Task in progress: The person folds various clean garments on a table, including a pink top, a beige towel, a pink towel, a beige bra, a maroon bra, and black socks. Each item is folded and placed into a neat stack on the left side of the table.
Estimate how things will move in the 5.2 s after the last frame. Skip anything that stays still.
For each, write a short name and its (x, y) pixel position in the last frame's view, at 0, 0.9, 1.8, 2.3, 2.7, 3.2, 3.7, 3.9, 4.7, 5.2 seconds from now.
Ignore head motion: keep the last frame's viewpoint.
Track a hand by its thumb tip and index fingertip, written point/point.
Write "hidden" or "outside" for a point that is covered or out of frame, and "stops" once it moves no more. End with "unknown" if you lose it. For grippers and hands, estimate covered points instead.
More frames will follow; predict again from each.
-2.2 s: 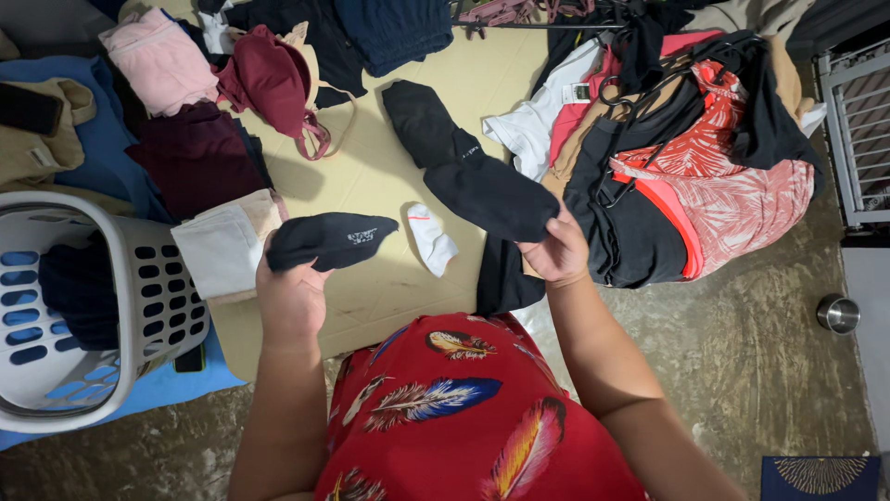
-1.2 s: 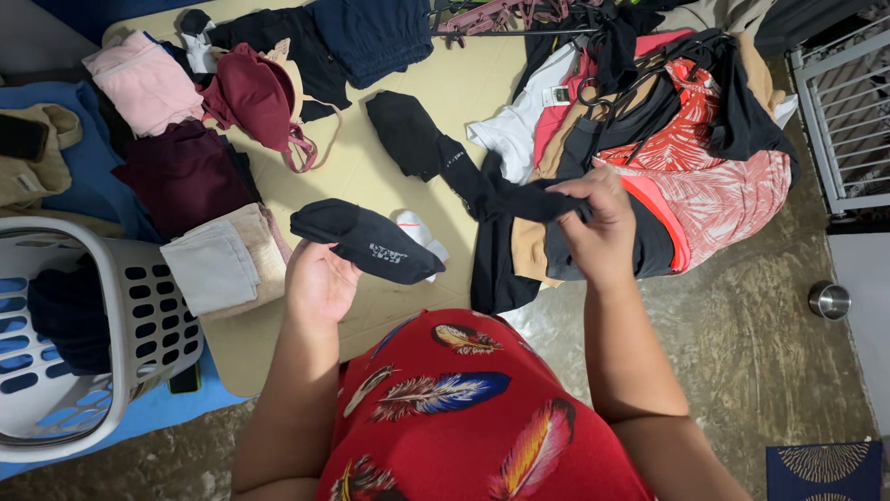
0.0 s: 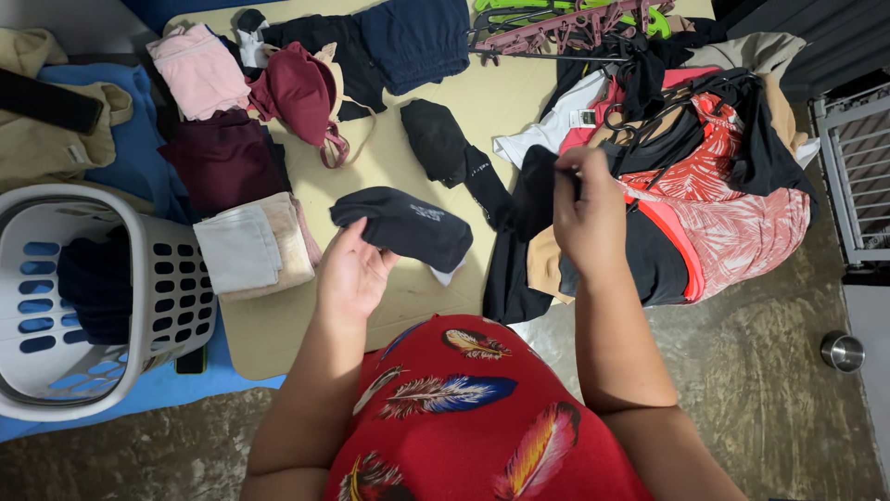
black ankle sock with white logo: (403, 227) (377, 260) (398, 258) (447, 235) (443, 248) (457, 256) (466, 277) (459, 261) (370, 259) (111, 239)
black ankle sock: (535, 188) (371, 215) (401, 245) (449, 234) (446, 247) (461, 256) (469, 276) (463, 261) (369, 259) (110, 240)
left hand: (360, 222)/(375, 208) (349, 266)/(355, 258) (393, 241)/(402, 230) (441, 264)/(442, 221) (436, 267)/(436, 221) (445, 263)/(447, 228) (463, 272)/(458, 259) (440, 259)/(426, 262) (370, 264)/(362, 246) (149, 253)/(78, 256)
right hand: (561, 177)/(566, 168) (417, 248)/(415, 245) (416, 307)/(407, 299) (453, 246)/(469, 212) (467, 238)/(467, 231) (480, 264)/(464, 237) (468, 297)/(446, 253) (470, 288)/(451, 238) (385, 259)/(391, 244) (386, 277)/(379, 259)

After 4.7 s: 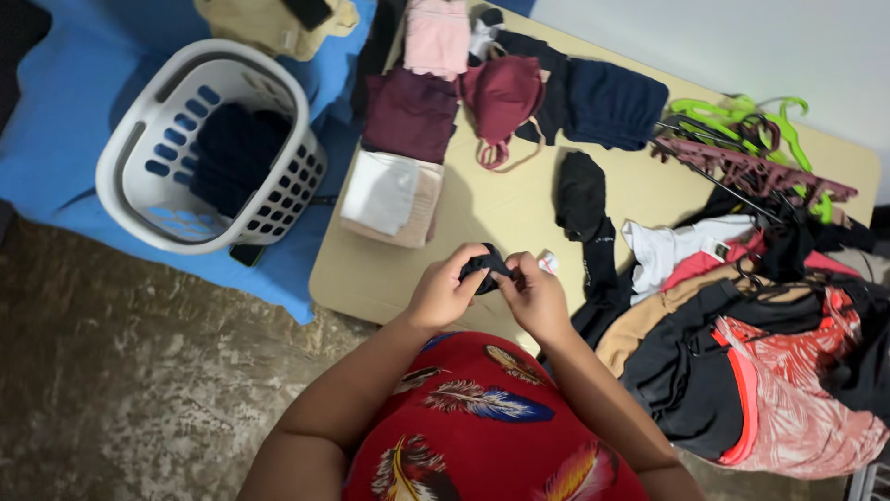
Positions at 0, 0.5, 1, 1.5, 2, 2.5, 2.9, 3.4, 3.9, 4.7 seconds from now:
black ankle sock with white logo: (483, 269) (280, 126) hidden hidden hidden hidden hidden hidden hidden hidden
black ankle sock: (484, 269) (280, 126) hidden hidden hidden hidden hidden hidden hidden hidden
plain black sock: hidden hidden hidden (746, 292) (698, 294) (557, 287) (546, 282) stops
black crew sock with white lettering: hidden hidden hidden outside outside outside outside (885, 252) outside (683, 315)
left hand: (483, 273)/(484, 254) (300, 153)/(248, 123) (511, 251)/(514, 240) (559, 312)/(562, 301) (602, 324)/(607, 280) (526, 257)/(533, 225) (522, 315)/(528, 296) (539, 327)/(539, 309) (607, 323)/(607, 311) (542, 241)/(545, 248)
right hand: (494, 276)/(507, 267) (482, 291)/(484, 272) (578, 323)/(581, 316) (738, 298)/(769, 293) (724, 300)/(742, 298) (608, 328)/(618, 325) (605, 349)/(614, 332) (762, 258)/(787, 253) (771, 309)/(786, 310) (561, 364)/(558, 359)

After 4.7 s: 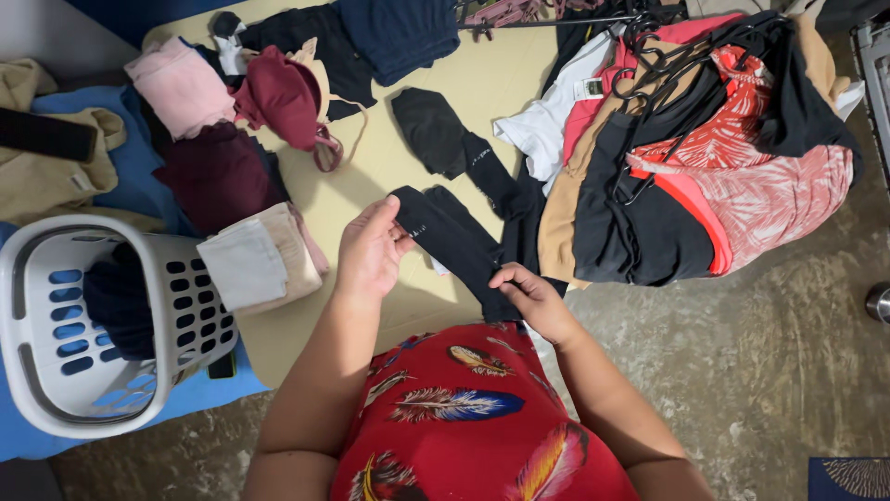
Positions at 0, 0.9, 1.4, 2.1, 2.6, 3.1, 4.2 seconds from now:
black crew sock with white lettering: (448, 245) (424, 258) (385, 232) (255, 257) (287, 284) (338, 294) (382, 265)
black crew sock with white lettering: (491, 173) (491, 173) (482, 177) (379, 243) (408, 248) (435, 252) (435, 230)
left hand: (391, 203)/(398, 206) (371, 248)/(368, 231) (380, 248)/(380, 223) (315, 227)/(332, 185) (397, 228)/(374, 190) (436, 274)/(402, 192) (418, 255)/(419, 252)
right hand: (500, 289)/(493, 287) (500, 281)/(498, 273) (517, 224)/(510, 209) (424, 283)/(433, 284) (439, 323)/(448, 322) (457, 231)/(455, 206) (463, 241)/(454, 227)

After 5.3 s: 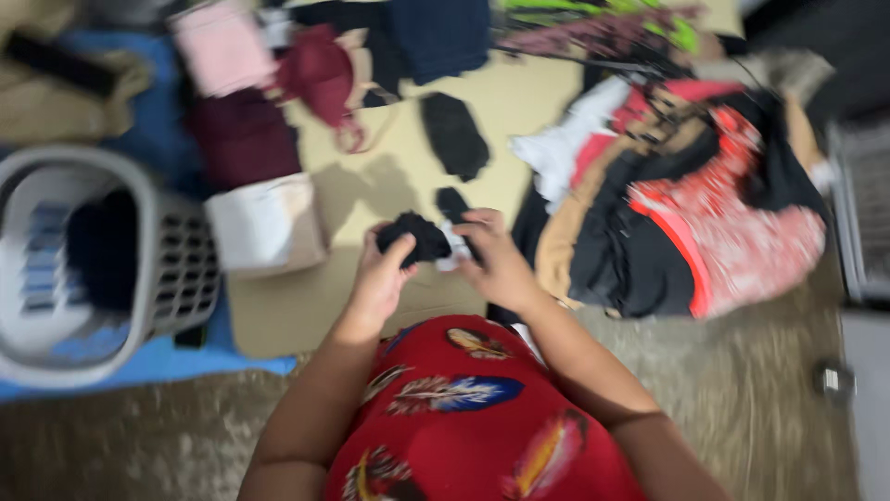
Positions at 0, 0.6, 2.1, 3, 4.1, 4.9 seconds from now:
small white sock: (452, 248) (452, 248) (487, 131) (594, 103) stops
red and white leaf-print garment: (734, 223) (734, 223) (734, 223) (792, 229) (787, 251) (754, 246)
black plastic hanger: (667, 176) (667, 176) (667, 176) (689, 177) (729, 206) (687, 251)
left hand: (405, 239)/(391, 223) (163, 236)/(176, 227) (452, 150)/(434, 127) (612, 228)/(600, 193) (596, 261)/(594, 270) (622, 204)/(633, 173)
right hand: (462, 262)/(457, 235) (425, 289)/(414, 273) (584, 259)/(584, 248) (618, 189)/(604, 196) (645, 212)/(646, 215) (630, 260)/(622, 258)

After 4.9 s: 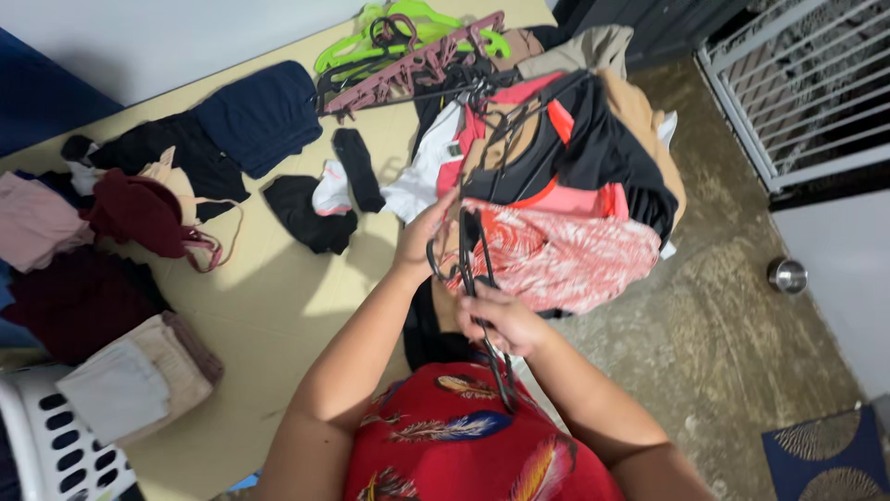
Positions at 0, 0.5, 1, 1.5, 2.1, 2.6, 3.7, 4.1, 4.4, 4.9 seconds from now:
red and white leaf-print garment: (556, 255) (542, 248) (514, 255) (503, 265) (470, 280) (492, 305) stops
coral sports bra: (573, 199) (573, 199) (573, 199) (573, 199) (573, 199) (573, 199) (516, 261) (537, 250) (563, 225) (533, 230)
black plastic hanger: (480, 299) (502, 293) (478, 287) (471, 281) (471, 145) (364, 114) (353, 84) stops
black plastic hanger: (508, 153) (508, 153) (508, 153) (508, 153) hidden hidden (503, 195) (539, 204) (498, 219) (494, 226)
left hand: (457, 231)/(455, 196) (428, 198)/(430, 191) (409, 206)/(411, 202) (419, 218)/(421, 214) (416, 224)/(416, 208) (309, 164)/(316, 160) (481, 296)/(496, 289) (473, 296)/(475, 296) (470, 260)/(472, 254) (466, 267)/(470, 266)
right hand: (466, 301)/(460, 301) (495, 313)/(489, 315) (479, 315)/(479, 323) (469, 305)/(464, 309) (467, 195)/(464, 203) (463, 118)/(445, 115) (523, 164)/(510, 170) (566, 153)/(553, 159) (475, 230)/(461, 224) (520, 199)/(520, 199)

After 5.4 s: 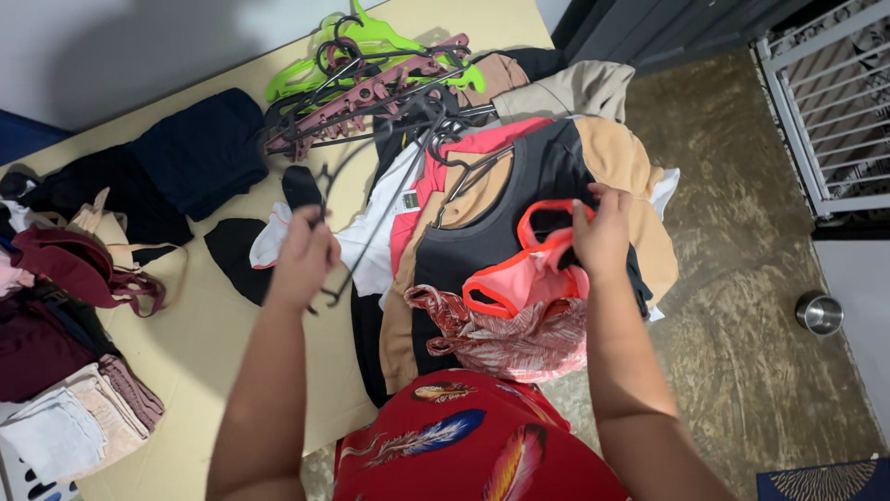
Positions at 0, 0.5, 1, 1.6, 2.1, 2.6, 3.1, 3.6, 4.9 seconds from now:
coral sports bra: (528, 271) (490, 291) stops
dark gray shirt: (535, 188) (535, 188) (526, 227) (523, 245) (537, 231) (519, 221) stops
tan top: (623, 174) (623, 174) (623, 174) (623, 174) (623, 174) (623, 174) (564, 156) (562, 171) (576, 190)
black plastic hanger: (369, 202) (282, 78) (242, 95) stops
black plastic hanger: (469, 184) (469, 184) (448, 220) (439, 237) (375, 272) (292, 95) (296, 64) stops
black plastic hanger: hidden hidden hidden (423, 155) (423, 155) (423, 155) (435, 169) (483, 178) (360, 248)
left hand: (323, 229)/(329, 224) (284, 140)/(235, 113) (419, 282)/(411, 270) (433, 321)/(410, 254) (290, 291)/(293, 276) (260, 148)/(223, 148) (432, 242)/(418, 214) (424, 254)/(414, 259) (290, 293)/(278, 276)
right hand: (574, 199)/(591, 185) (440, 253)/(438, 238) (430, 242)/(429, 235) (443, 236)/(429, 250) (530, 217)/(537, 214) (439, 196)/(444, 163) (436, 204)/(447, 176) (471, 194)/(482, 191) (436, 196)/(426, 175)

